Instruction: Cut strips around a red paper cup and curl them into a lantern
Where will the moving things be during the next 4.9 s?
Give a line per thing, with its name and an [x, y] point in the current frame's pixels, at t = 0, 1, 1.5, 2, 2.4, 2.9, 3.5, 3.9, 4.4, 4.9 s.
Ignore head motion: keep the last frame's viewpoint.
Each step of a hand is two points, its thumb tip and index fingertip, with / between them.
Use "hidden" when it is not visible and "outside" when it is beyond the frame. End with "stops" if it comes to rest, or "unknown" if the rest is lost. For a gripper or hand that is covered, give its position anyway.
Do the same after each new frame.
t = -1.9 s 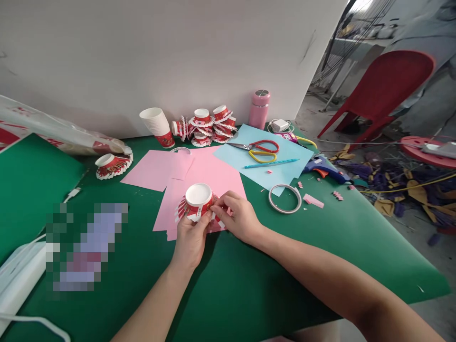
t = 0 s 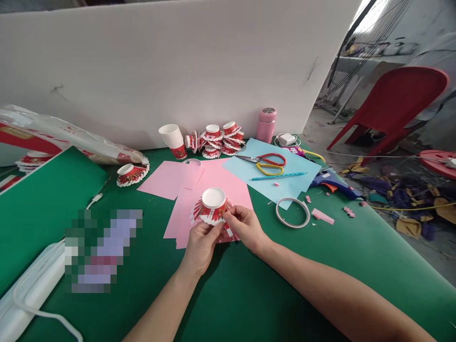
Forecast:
red paper cup with fringed strips: [214, 206] [216, 205] [215, 205] [213, 209] [205, 204] stops
left hand: [225, 221]/[226, 216] [224, 220]/[225, 220] [224, 221]/[228, 217] [221, 219]/[222, 213] [208, 211]/[208, 206] [210, 212]/[210, 206] [217, 215]/[216, 210] [210, 213]/[210, 207] [212, 214]/[211, 208] [213, 214]/[212, 211]
right hand: [222, 213]/[227, 220] [223, 212]/[229, 221] [223, 214]/[229, 221] [224, 214]/[227, 221] [232, 214]/[228, 208] [223, 220]/[217, 217] [223, 219]/[220, 220] [221, 224]/[214, 223] [218, 228]/[214, 225] [217, 229]/[214, 228]

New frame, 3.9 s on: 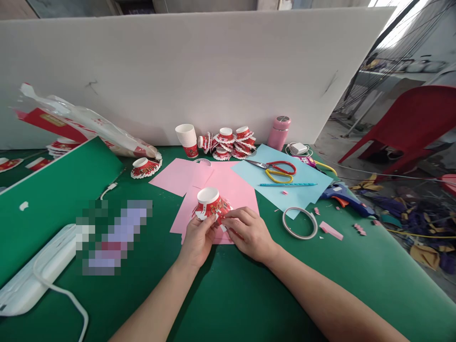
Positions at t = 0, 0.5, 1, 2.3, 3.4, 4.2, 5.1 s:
red paper cup with fringed strips: [211, 206] [212, 206] [214, 207] [210, 208] [216, 209] [219, 209] [221, 206]
left hand: [218, 213]/[218, 207] [221, 214]/[220, 208] [221, 214]/[220, 211] [221, 215]/[220, 213] [227, 219]/[226, 213] [230, 220]/[227, 212] [232, 221]/[230, 214]
right hand: [228, 225]/[221, 223] [225, 229]/[221, 225] [224, 229]/[220, 228] [224, 228]/[223, 230] [227, 216]/[231, 223] [229, 217]/[232, 224] [230, 215]/[233, 222]

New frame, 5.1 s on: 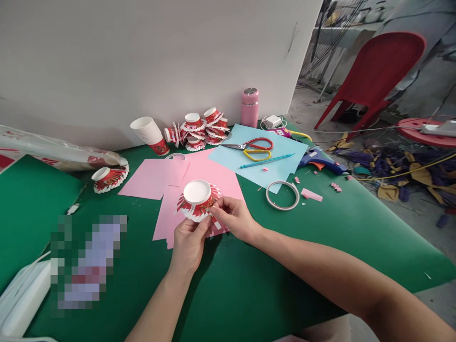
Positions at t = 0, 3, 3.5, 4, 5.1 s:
red paper cup with fringed strips: [197, 200] [197, 207] [198, 210] [196, 211] [215, 195]
left hand: [212, 214]/[210, 206] [207, 220]/[209, 213] [209, 222]/[210, 216] [207, 225]/[209, 215] [218, 205]/[221, 200]

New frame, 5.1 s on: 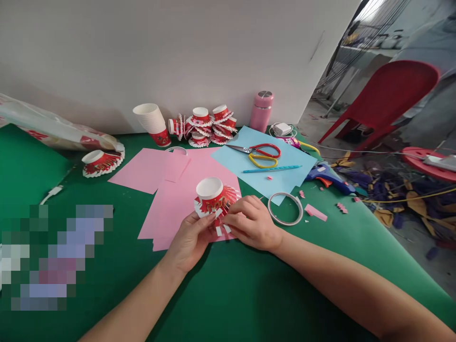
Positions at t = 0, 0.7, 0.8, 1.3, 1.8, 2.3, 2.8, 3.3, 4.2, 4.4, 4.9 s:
red paper cup with fringed strips: [214, 199] [212, 204] [211, 203] [208, 200] [207, 200] [204, 198] [206, 200] [206, 201] [201, 203] [201, 205] [205, 206]
right hand: [227, 222]/[222, 219] [230, 211]/[229, 214] [228, 215]/[226, 216] [224, 227]/[215, 223] [221, 230]/[215, 222] [220, 227]/[217, 220] [221, 227]/[217, 222] [224, 228]/[215, 224] [221, 232]/[216, 229] [220, 230]/[219, 229] [223, 215]/[224, 220]

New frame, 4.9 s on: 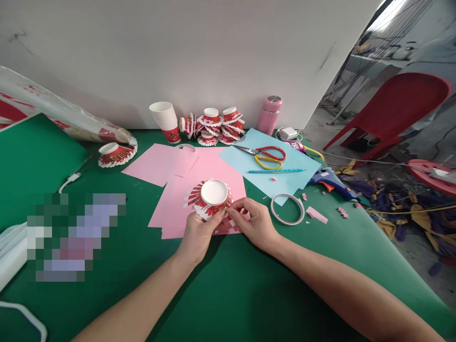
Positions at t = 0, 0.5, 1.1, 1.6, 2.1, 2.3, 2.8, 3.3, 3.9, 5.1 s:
red paper cup with fringed strips: [213, 199] [215, 200] [226, 192] [224, 194] [223, 193] [222, 194] [226, 190] [225, 193] [223, 195] [217, 193]
right hand: [229, 209]/[230, 214] [228, 209]/[232, 216] [234, 201]/[239, 210] [233, 204]/[238, 212] [231, 204]/[235, 212] [230, 206]/[235, 213] [233, 202]/[235, 210] [231, 204]/[236, 213] [231, 207]/[234, 216] [234, 205]/[232, 213]

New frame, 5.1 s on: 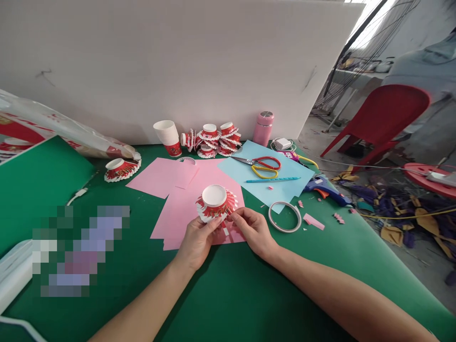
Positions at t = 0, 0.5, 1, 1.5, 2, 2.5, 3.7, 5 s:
right hand: [232, 214]/[230, 222] [232, 221]/[228, 218] [230, 223]/[227, 224] [234, 215]/[235, 217] [227, 229]/[223, 229] [226, 232]/[220, 229] [223, 229]/[221, 229] [224, 225]/[221, 226]

